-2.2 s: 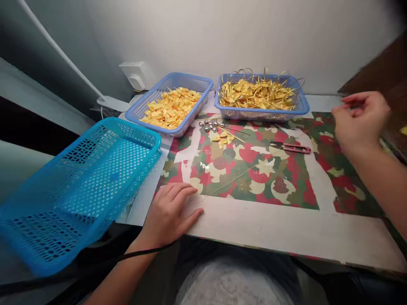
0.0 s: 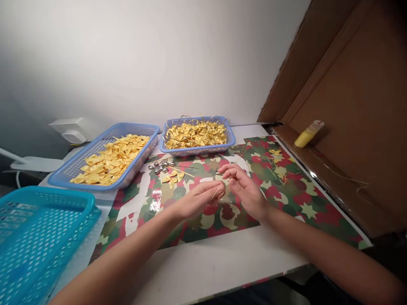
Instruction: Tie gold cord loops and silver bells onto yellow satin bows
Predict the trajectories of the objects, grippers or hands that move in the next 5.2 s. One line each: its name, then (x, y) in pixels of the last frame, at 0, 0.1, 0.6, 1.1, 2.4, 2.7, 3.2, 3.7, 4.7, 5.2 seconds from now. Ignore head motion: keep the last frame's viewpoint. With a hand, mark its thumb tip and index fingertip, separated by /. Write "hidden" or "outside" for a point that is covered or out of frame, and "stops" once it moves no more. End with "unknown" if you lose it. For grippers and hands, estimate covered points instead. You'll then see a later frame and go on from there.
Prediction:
pink thread snips: (234, 173) (234, 173) (234, 173) (234, 173) (234, 173) (234, 173) (234, 173) (232, 172) (292, 176) (248, 213)
thin gold cord: (224, 182) (224, 184) (216, 186) (206, 197) (214, 190) (215, 198) (231, 192) (224, 178) (227, 187) (234, 199)
left hand: (226, 186)/(215, 201) (225, 185)/(214, 201) (216, 178)/(208, 192) (187, 198)/(199, 197) (206, 183)/(201, 191) (206, 195)/(201, 204) (232, 187)/(230, 192) (224, 180)/(218, 195) (224, 182)/(223, 197) (234, 191)/(230, 206)
right hand: (231, 179)/(224, 182) (229, 184)/(223, 175) (218, 193)/(218, 189) (215, 208)/(215, 205) (222, 188)/(222, 204) (227, 192)/(228, 200) (231, 190)/(231, 199) (240, 170)/(239, 168) (294, 179)/(303, 192) (253, 203)/(248, 227)

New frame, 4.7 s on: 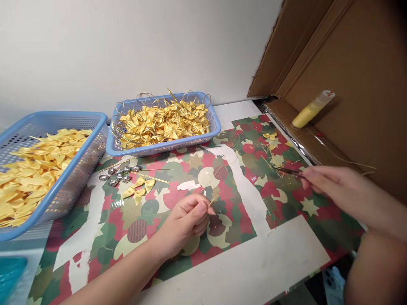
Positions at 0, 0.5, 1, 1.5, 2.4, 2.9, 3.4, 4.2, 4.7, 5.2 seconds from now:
pink thread snips: (294, 173) (241, 231) (274, 217) (288, 181) (273, 198) (255, 186) (244, 189) (240, 188) stops
thin gold cord: (212, 198) (224, 215) (227, 213) (224, 213) (224, 220) (226, 218) (226, 218) (224, 206) stops
left hand: (205, 201)/(206, 217) (221, 214)/(216, 230) (222, 212)/(219, 229) (216, 211)/(213, 227) (221, 216)/(221, 232) (220, 215)/(218, 230) (220, 213)/(219, 229) (204, 189)/(226, 197) (219, 219)/(228, 200) (222, 220)/(227, 200)
right hand: (298, 179)/(307, 192) (248, 221)/(243, 251) (285, 210)/(268, 236) (297, 174)/(276, 190) (231, 218)/(257, 220) (246, 193)/(257, 201) (245, 201)/(248, 187) (235, 193)/(242, 203) (234, 190)/(240, 200) (234, 190)/(235, 200)

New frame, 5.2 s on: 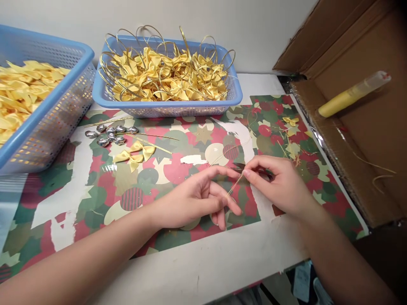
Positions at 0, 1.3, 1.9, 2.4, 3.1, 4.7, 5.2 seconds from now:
thin gold cord: (234, 186) (236, 194) (236, 185) (232, 184) (233, 185) (235, 195) (235, 195)
left hand: (232, 200)/(238, 181) (234, 199)/(239, 181) (232, 196)/(237, 180) (233, 196)/(237, 180) (234, 199)/(221, 189) outside outside
right hand: (246, 171)/(246, 181) (244, 189)/(251, 196) (257, 171)/(263, 178) (259, 164)/(258, 162) (251, 178)/(252, 171) (261, 127)/(251, 113) (260, 127)/(251, 117)

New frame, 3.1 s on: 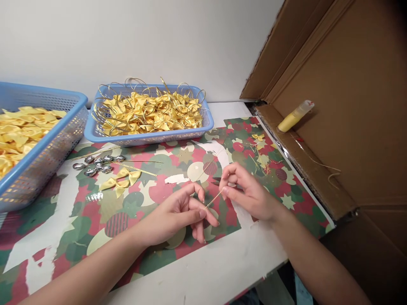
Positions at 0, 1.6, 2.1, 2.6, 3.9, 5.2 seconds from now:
thin gold cord: (214, 198) (217, 208) (217, 208) (217, 208) (171, 191) (140, 188)
left hand: (210, 210)/(200, 203) outside outside outside (140, 210)/(132, 197) outside
right hand: (224, 189)/(224, 184) (235, 145)/(225, 134) (234, 145)/(226, 137) (233, 146)/(225, 138) (190, 197)/(180, 198) (192, 182)/(191, 187)

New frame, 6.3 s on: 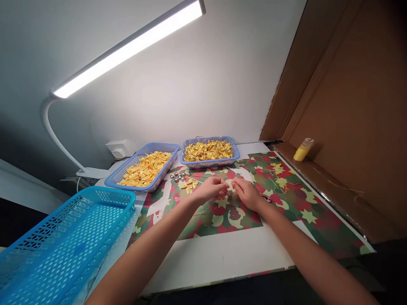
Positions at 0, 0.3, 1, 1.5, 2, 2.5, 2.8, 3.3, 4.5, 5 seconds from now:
thin gold cord: (230, 185) (222, 191) (216, 202) (230, 191) (206, 204) (200, 213) (212, 203) (210, 205) (211, 201) (220, 192)
left hand: (232, 186)/(229, 190) (214, 197)/(203, 200) (206, 211)/(208, 204) (220, 195)/(221, 202) (176, 226)/(176, 237) (135, 247)/(141, 235) (194, 260)/(195, 227) (160, 258)/(147, 230) (177, 213)/(167, 230) (176, 236)/(174, 249)
right hand: (233, 183)/(234, 190) (236, 181)/(238, 188) (234, 183)/(237, 190) (237, 180)/(238, 187) (235, 182)/(237, 189) (235, 184)/(238, 190) (236, 185)/(239, 190) (235, 186)/(237, 192) (251, 187)/(250, 192) (264, 170)/(267, 173)

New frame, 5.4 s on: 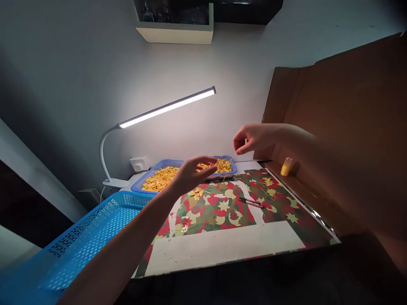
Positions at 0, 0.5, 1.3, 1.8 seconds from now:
thin gold cord: (228, 171) (218, 154) (228, 107) (241, 107)
left hand: (218, 168)/(218, 162) (223, 136)/(223, 137) (210, 180)/(209, 181) (216, 200)/(216, 196)
right hand: (236, 155)/(240, 156) (216, 128)/(215, 128) (234, 46)/(235, 50) (250, 45)/(249, 44)

